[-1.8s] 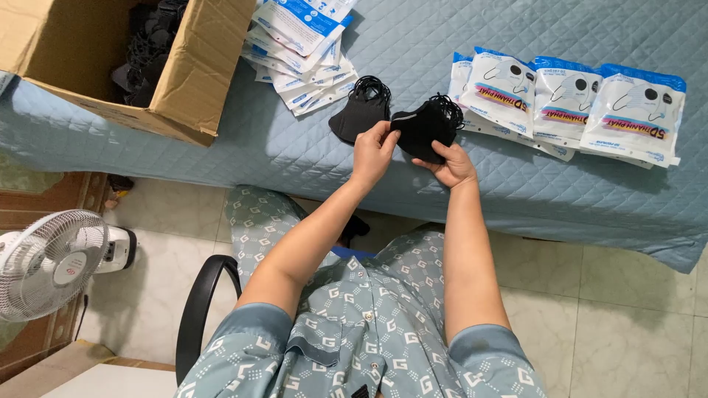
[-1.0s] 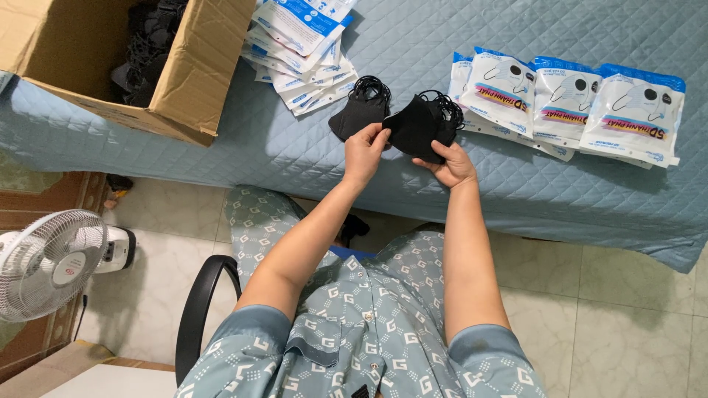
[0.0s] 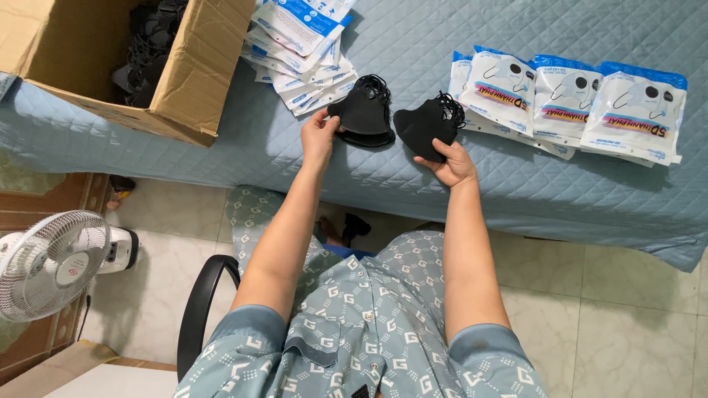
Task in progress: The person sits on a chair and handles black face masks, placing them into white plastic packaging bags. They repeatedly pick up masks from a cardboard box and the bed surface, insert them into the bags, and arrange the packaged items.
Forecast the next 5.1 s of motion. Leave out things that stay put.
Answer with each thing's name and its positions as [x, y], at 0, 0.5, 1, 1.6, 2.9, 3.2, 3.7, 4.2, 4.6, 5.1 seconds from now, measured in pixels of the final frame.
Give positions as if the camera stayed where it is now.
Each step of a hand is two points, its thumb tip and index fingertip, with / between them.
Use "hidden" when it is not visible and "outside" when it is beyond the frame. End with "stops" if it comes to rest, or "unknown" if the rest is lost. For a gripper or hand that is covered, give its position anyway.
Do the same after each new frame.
left hand: [337, 118]/[336, 107] [339, 124]/[333, 109] [338, 123]/[334, 113] [346, 144]/[336, 101] [362, 148]/[338, 102] [361, 146]/[339, 103] [356, 134]/[341, 106] [384, 146]/[392, 128] [373, 132]/[383, 112] [398, 138]/[394, 111]

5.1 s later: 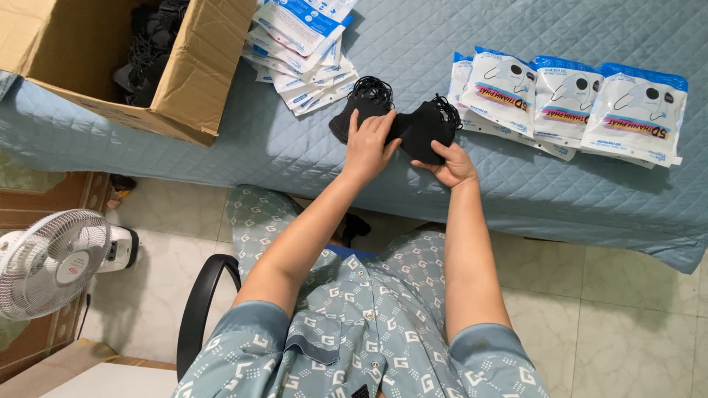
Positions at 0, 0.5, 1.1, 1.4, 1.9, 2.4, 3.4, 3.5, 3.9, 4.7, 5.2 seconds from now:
black face mask: hidden hidden [418, 122] [415, 127] [365, 105] [364, 117] [363, 120] [363, 120] [363, 119] [362, 119] [359, 113]
left hand: [399, 138]/[394, 111] [398, 140]/[396, 112] [400, 139]/[398, 136] [386, 130]/[389, 124] [337, 112]/[335, 102] [336, 122]/[336, 113] [336, 121]/[336, 111] [336, 123]/[334, 107] [336, 124]/[336, 109] [337, 125]/[336, 111] [329, 123]/[329, 110]

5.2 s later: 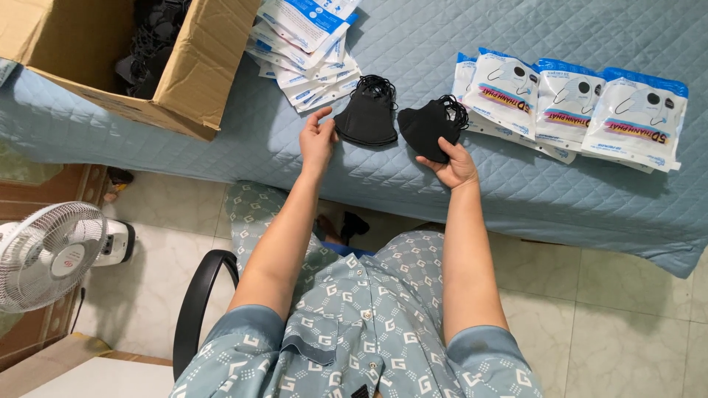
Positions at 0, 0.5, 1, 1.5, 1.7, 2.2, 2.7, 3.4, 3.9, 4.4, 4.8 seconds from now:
black face mask: hidden hidden hidden hidden [421, 120] [419, 122] [401, 116] [365, 109] [367, 117] stops
left hand: [331, 122]/[331, 109] [386, 124]/[385, 108] [405, 137]/[396, 110] [403, 139]/[400, 112] [407, 139]/[407, 124] [402, 138]/[402, 136] [376, 123]/[380, 119] [343, 119]/[341, 104] [346, 127]/[337, 107] [356, 122]/[337, 96] [397, 126]/[365, 76]

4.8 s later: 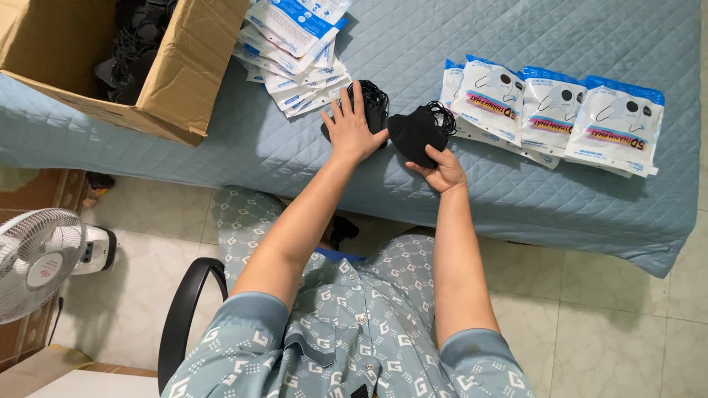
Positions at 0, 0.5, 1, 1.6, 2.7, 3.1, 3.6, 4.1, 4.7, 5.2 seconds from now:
left hand: [387, 130]/[355, 81] [383, 125]/[352, 76] [362, 123]/[336, 90] [360, 147]/[331, 99] [354, 152]/[335, 104] stops

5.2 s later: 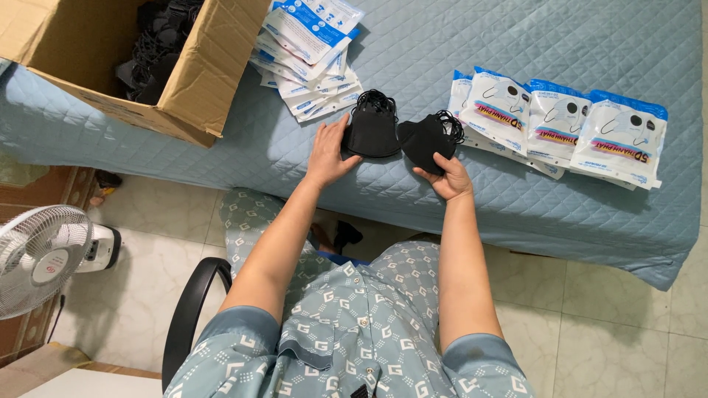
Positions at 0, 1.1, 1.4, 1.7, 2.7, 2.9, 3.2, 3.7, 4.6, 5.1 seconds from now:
left hand: [361, 158]/[347, 112] [360, 157]/[348, 112] [360, 158]/[347, 112] [360, 158]/[347, 112] [361, 157]/[347, 113] [360, 157]/[347, 113] [360, 158]/[347, 113] [366, 157]/[339, 104] [403, 153]/[400, 128] [392, 147]/[392, 143]

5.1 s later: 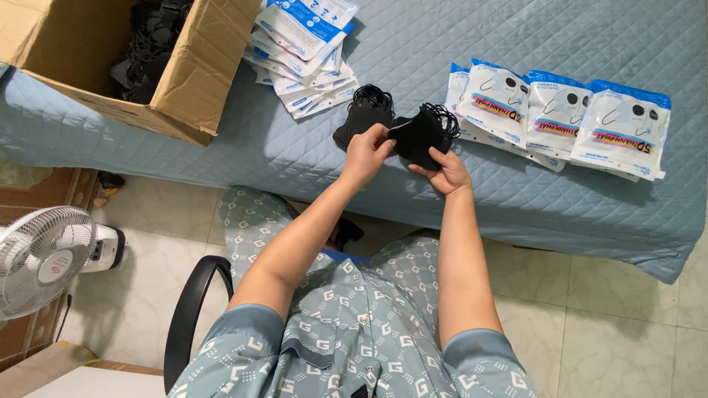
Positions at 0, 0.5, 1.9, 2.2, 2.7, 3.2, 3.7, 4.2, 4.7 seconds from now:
black face mask: [416, 130] [359, 98] [369, 125] stops
left hand: [391, 143]/[391, 139] [339, 114]/[336, 102] [369, 155]/[347, 107] [364, 158]/[343, 109] [361, 152]/[342, 110] [363, 153]/[344, 110] [363, 153]/[345, 111] [355, 155]/[341, 109] [403, 145]/[393, 117]

